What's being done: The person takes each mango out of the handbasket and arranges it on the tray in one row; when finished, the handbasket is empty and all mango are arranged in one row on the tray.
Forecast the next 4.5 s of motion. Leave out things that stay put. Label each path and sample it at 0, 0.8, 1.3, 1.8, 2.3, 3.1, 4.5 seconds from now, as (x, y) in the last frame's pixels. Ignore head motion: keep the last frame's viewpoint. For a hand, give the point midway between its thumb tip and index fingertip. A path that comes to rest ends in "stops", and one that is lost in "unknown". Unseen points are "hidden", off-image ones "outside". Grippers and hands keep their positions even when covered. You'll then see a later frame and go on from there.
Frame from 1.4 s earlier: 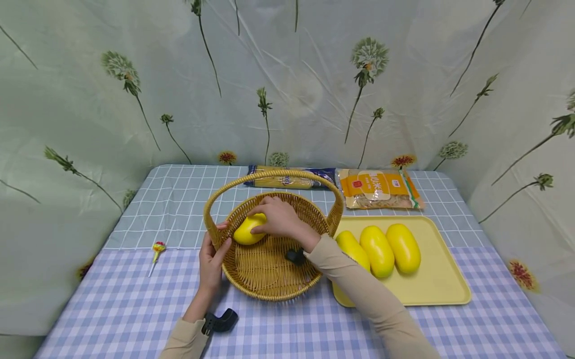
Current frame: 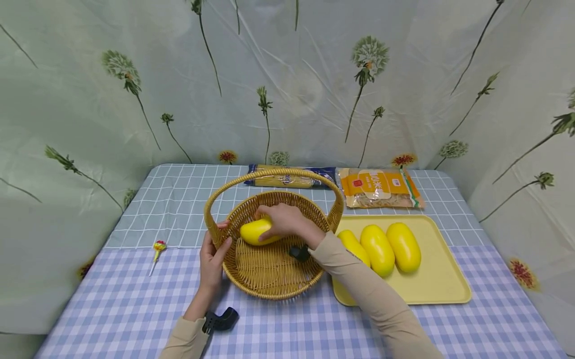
yellow mango: (261, 231) (270, 237) (271, 236) (272, 233) (282, 235) (333, 244) (435, 233)
right hand: (254, 231) (257, 236) (258, 234) (259, 228) (274, 230) (334, 242) (441, 227)

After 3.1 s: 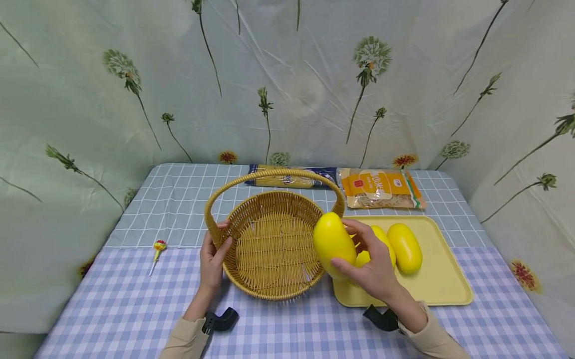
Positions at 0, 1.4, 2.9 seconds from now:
yellow mango: (334, 245) (437, 234) (434, 246)
right hand: (335, 243) (442, 228) (435, 240)

